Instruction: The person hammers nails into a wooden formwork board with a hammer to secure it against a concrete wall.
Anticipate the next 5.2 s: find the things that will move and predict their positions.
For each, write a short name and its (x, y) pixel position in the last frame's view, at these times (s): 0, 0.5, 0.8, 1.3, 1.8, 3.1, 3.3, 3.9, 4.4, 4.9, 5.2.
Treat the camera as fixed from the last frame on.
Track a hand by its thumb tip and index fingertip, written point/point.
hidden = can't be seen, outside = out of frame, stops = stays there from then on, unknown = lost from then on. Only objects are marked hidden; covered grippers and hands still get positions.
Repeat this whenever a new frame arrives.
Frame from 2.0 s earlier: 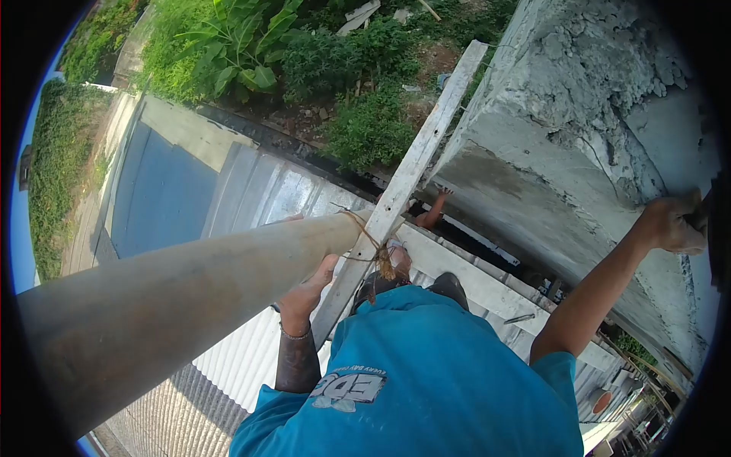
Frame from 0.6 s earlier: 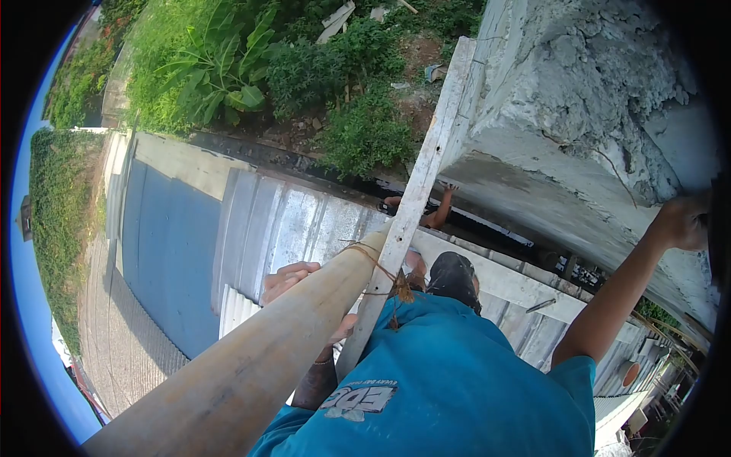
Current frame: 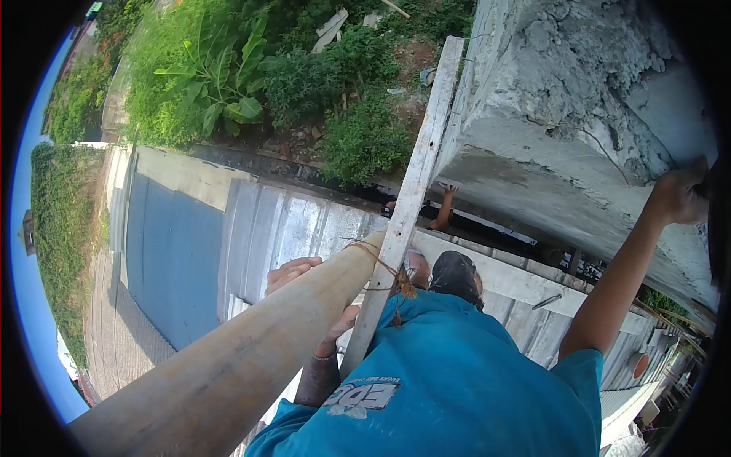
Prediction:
claw hammer: (708, 185) hidden hidden hidden (709, 183) hidden hidden (641, 319) (561, 357) (563, 267) (571, 240)
long narrow wooden board: (411, 200) (411, 200) (411, 185) (409, 201) (404, 208) (397, 256) stops
left hand: (362, 317)/(300, 266) (373, 157)/(366, 145) (442, 167)/(423, 125) (445, 168)/(432, 131) (406, 187)/(410, 178) unknown
right hand: (704, 156)/(699, 162) (695, 150)/(701, 177) (699, 155)/(706, 178) (706, 163)/(709, 179) unknown

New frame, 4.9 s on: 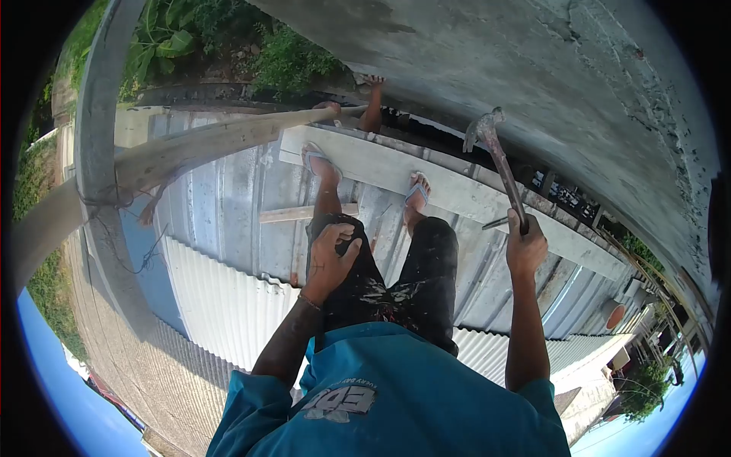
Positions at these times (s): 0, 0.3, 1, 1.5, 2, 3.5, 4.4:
claw hammer: (503, 169) (520, 127) (445, 217) (422, 191) (415, 184) hidden hidden
long narrow wooden board: (98, 189) (98, 189) (98, 189) (98, 189) (98, 189) (96, 111) (64, 126)
left hand: (357, 240)/(351, 229) (372, 226)/(371, 226) (392, 208)/(390, 207) (378, 206)/(377, 206) (340, 198)/(337, 196) (100, 31)/(138, 21) unknown
right hand: (512, 213)/(520, 225) (518, 167)/(526, 181) (435, 231)/(443, 242) (425, 213)/(437, 226) (425, 219)/(438, 225) unknown

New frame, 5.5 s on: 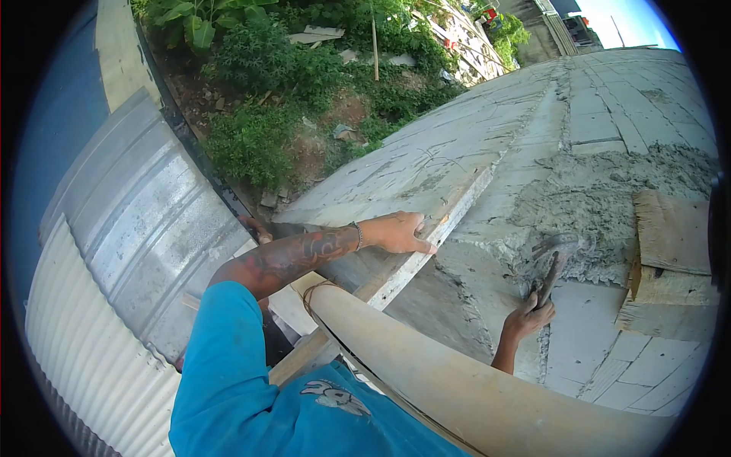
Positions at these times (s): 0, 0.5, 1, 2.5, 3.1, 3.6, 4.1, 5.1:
claw hammer: (551, 278) (496, 97) (519, 7) (430, 186) (428, 170) (427, 168) (427, 169) (452, 147)
left hand: (436, 252)/(411, 234) (434, 252)/(410, 236) (434, 254)/(412, 233) (435, 254)/(412, 244) (426, 192)/(429, 200) (434, 191)/(438, 195) (437, 196)/(441, 203) (437, 198)/(439, 208)
right hand: (536, 292)/(538, 302) (546, 169)/(560, 177) (512, 60)/(522, 90) (453, 201)/(469, 207) (450, 187)/(465, 194) (452, 184)/(469, 196) (450, 185)/(469, 196) (498, 176)/(510, 178)

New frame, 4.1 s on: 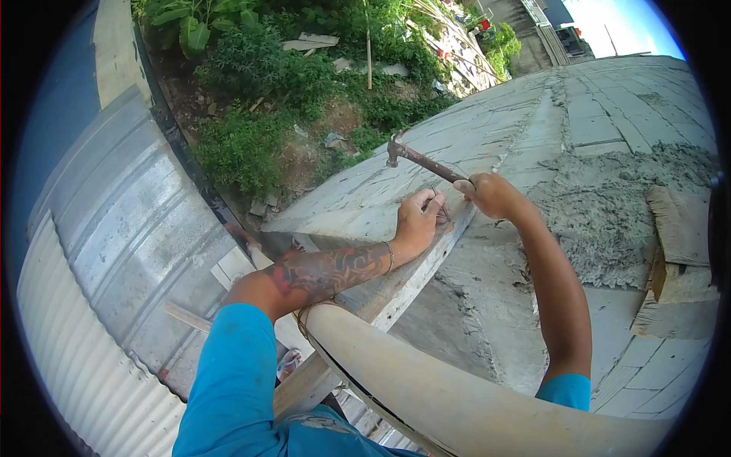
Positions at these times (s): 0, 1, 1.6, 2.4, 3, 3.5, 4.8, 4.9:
claw hammer: (429, 166) (465, 133) (471, 180) (472, 135) (533, 13) (456, 122) (513, 25) (460, 185)
left hand: (441, 195)/(445, 205) (441, 199)/(443, 209) (443, 205)/(444, 215) (448, 211)/(440, 211) (438, 274)/(410, 242) stops
right hand: (456, 183)/(475, 197) (520, 165)/(531, 170) (523, 190)/(531, 185) (520, 183)/(539, 193) (526, 83)/(543, 111) (523, 146)/(536, 170) (513, 101)/(536, 125) (507, 159)/(533, 169)

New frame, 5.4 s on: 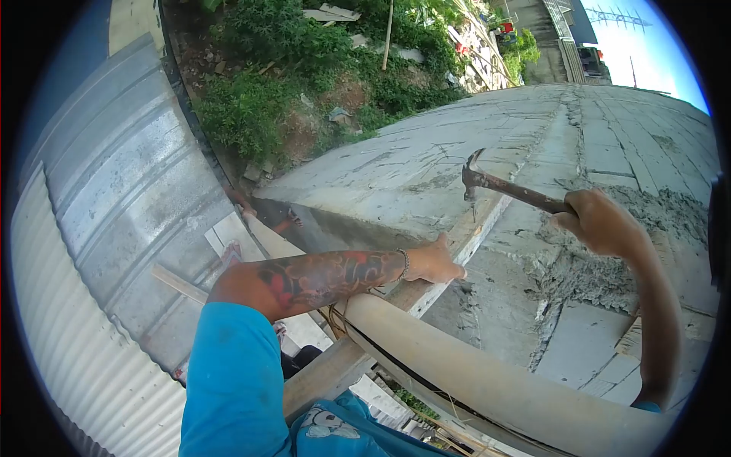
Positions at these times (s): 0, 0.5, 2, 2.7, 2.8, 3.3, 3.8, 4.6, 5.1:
claw hammer: (516, 192) (535, 162) (654, 86) (545, 194) (594, 103) (639, 91) (668, 131) (590, 169) (614, 355)
long narrow wooden board: (411, 297) (412, 297) (412, 298) (411, 297) (413, 299) (409, 300) (410, 301) (412, 296) (342, 333)
right hand: (558, 214)/(576, 224) (575, 192)/(590, 206) (624, 129)/(631, 150) (581, 223)/(592, 225) (616, 166)/(625, 180) (615, 130)/(624, 146) (626, 151)/(628, 156) (603, 257)/(610, 264) (609, 348)/(606, 348)

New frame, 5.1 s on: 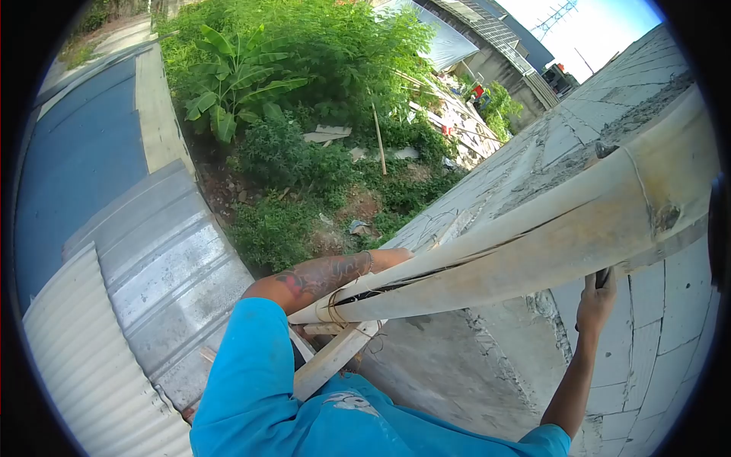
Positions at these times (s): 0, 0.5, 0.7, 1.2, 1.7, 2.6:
claw hammer: (603, 272) (583, 298) (575, 281) (439, 147) (424, 129) (454, 90)
long narrow wooden board: (348, 343) (381, 307) (356, 331) (395, 297) (399, 305) (396, 305)
left hand: (425, 273)/(418, 262) (428, 277)/(418, 267) (423, 279)/(414, 264) (416, 295)/(408, 256) stops
right hand: (590, 268)/(591, 272) (553, 327)/(550, 334) (549, 316)/(542, 327) (469, 189)/(485, 187) (450, 167)/(468, 173) (454, 142)/(470, 154)

